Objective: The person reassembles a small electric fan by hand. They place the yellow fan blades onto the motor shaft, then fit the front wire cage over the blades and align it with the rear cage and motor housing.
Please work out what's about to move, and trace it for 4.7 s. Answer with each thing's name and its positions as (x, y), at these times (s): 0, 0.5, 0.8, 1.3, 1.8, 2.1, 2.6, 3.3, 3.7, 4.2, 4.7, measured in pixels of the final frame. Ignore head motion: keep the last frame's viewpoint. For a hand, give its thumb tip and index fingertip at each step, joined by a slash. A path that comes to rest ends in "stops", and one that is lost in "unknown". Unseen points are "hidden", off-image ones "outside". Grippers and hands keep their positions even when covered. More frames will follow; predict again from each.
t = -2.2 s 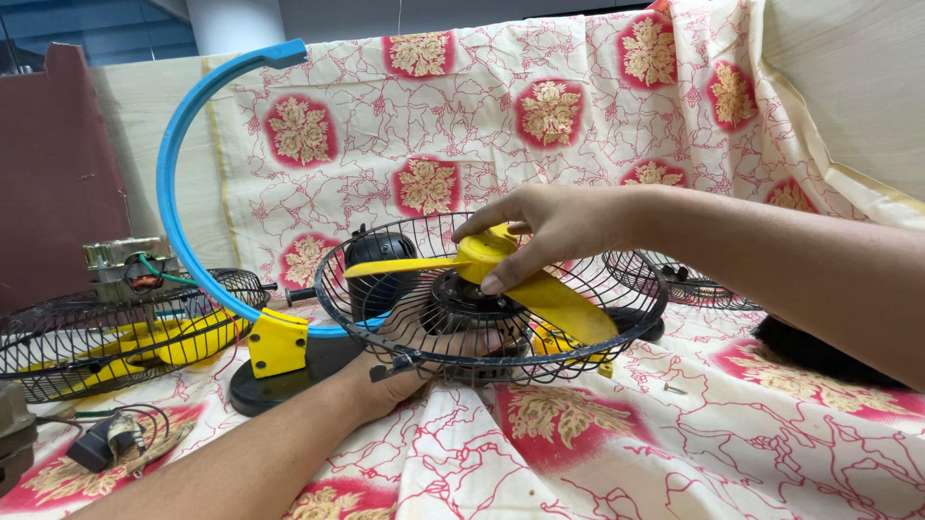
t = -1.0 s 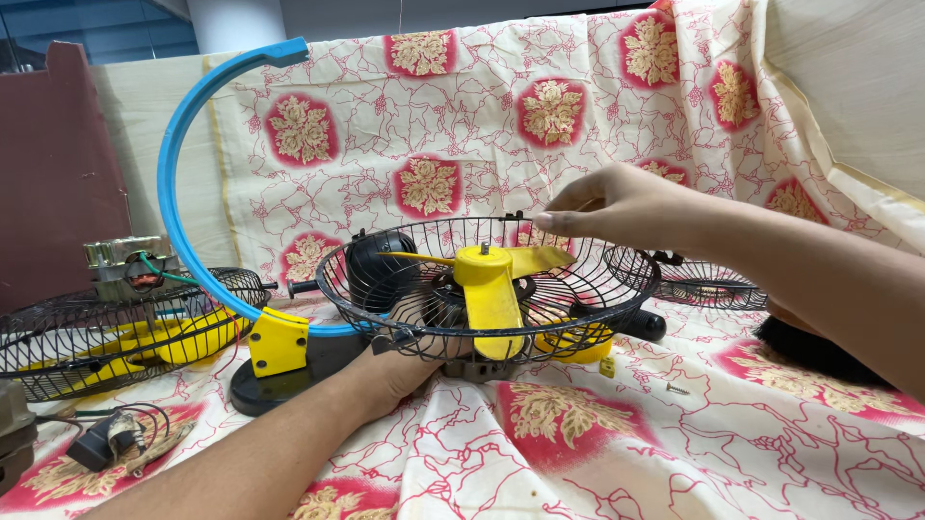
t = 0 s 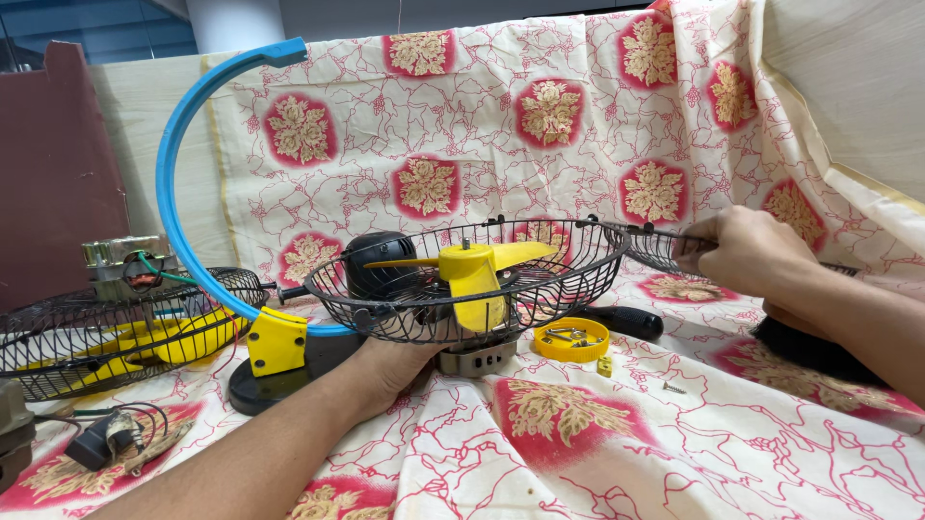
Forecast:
front wire cage: (715, 257) (677, 185) (734, 119) (578, 169) (492, 227) (484, 234) (464, 241) (463, 242) (464, 241) (466, 241) (475, 242)
left hand: (472, 326)/(481, 310) (473, 329)/(480, 317) (470, 331)/(472, 328) (475, 332)/(484, 317) (482, 327)/(485, 318) (483, 330)/(483, 311) (475, 326)/(469, 303) (479, 325)/(478, 309) (480, 331)/(474, 303) (485, 332)/(483, 307) (467, 340)/(479, 320)
right hand: (687, 266)/(685, 248) (712, 172)/(713, 171) (825, 89)/(815, 103) (734, 121)/(706, 134) (643, 170)/(626, 174) (647, 176)/(620, 179) (618, 183)/(631, 233) (574, 307)/(564, 191) (580, 285)/(566, 186) (592, 284)/(573, 199) (592, 288)/(576, 196)

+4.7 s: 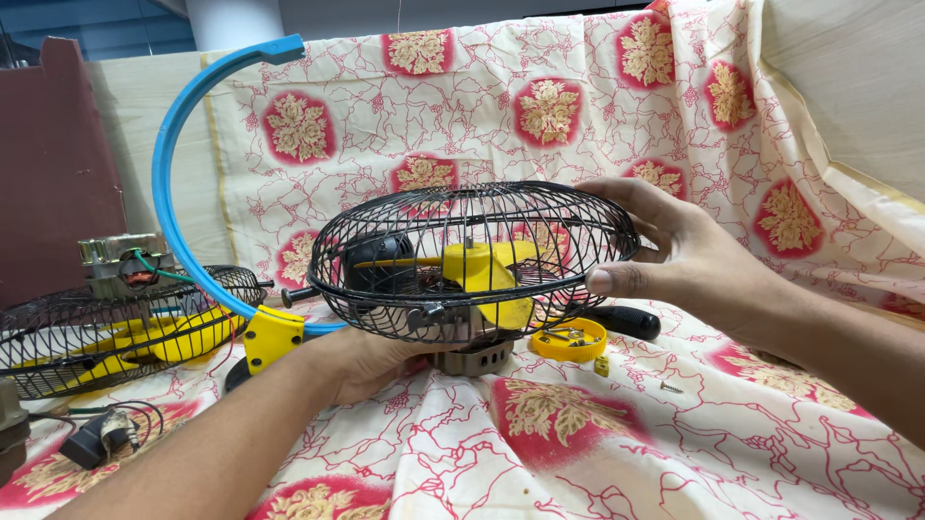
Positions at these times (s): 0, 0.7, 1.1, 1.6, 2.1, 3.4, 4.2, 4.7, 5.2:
front wire cage: (474, 234) (479, 235) (480, 232) (480, 234) (480, 233) (493, 236) (483, 238) stops
left hand: (466, 338)/(478, 318) (320, 249)/(357, 245) (317, 241)/(351, 243) (319, 248)/(351, 246) (322, 249)/(355, 250) (292, 233)/(338, 238) (345, 228)/(389, 222) (355, 218)/(395, 219) (331, 216)/(378, 221)
right hand: (591, 285)/(576, 194) (599, 282)/(586, 198) (604, 278)/(591, 200) (591, 278)/(589, 203) (591, 280)/(584, 206) (628, 213)/(597, 224) (591, 195)/(569, 207) (595, 191)/(572, 205) (595, 185)/(574, 207)

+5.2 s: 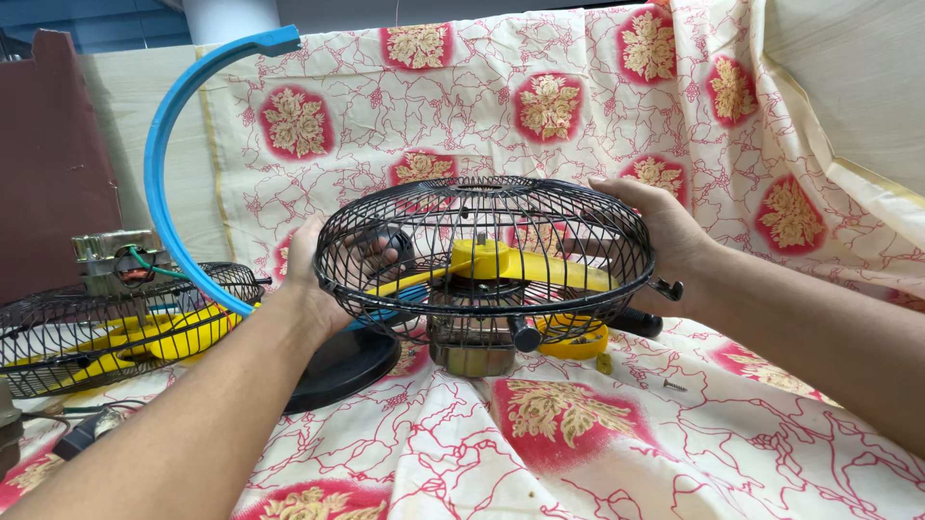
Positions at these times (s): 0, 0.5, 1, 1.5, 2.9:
front wire cage: (484, 235) (474, 234) (477, 244) (481, 250) (466, 228)
left hand: (328, 213)/(375, 219) (325, 224)/(364, 225) (338, 222)/(383, 215) (333, 224)/(377, 222) (314, 227)/(345, 231)
right hand: (596, 183)/(574, 206) (567, 179)/(542, 187) (561, 201)/(542, 201) (560, 181)/(546, 191) (652, 227)/(615, 201)

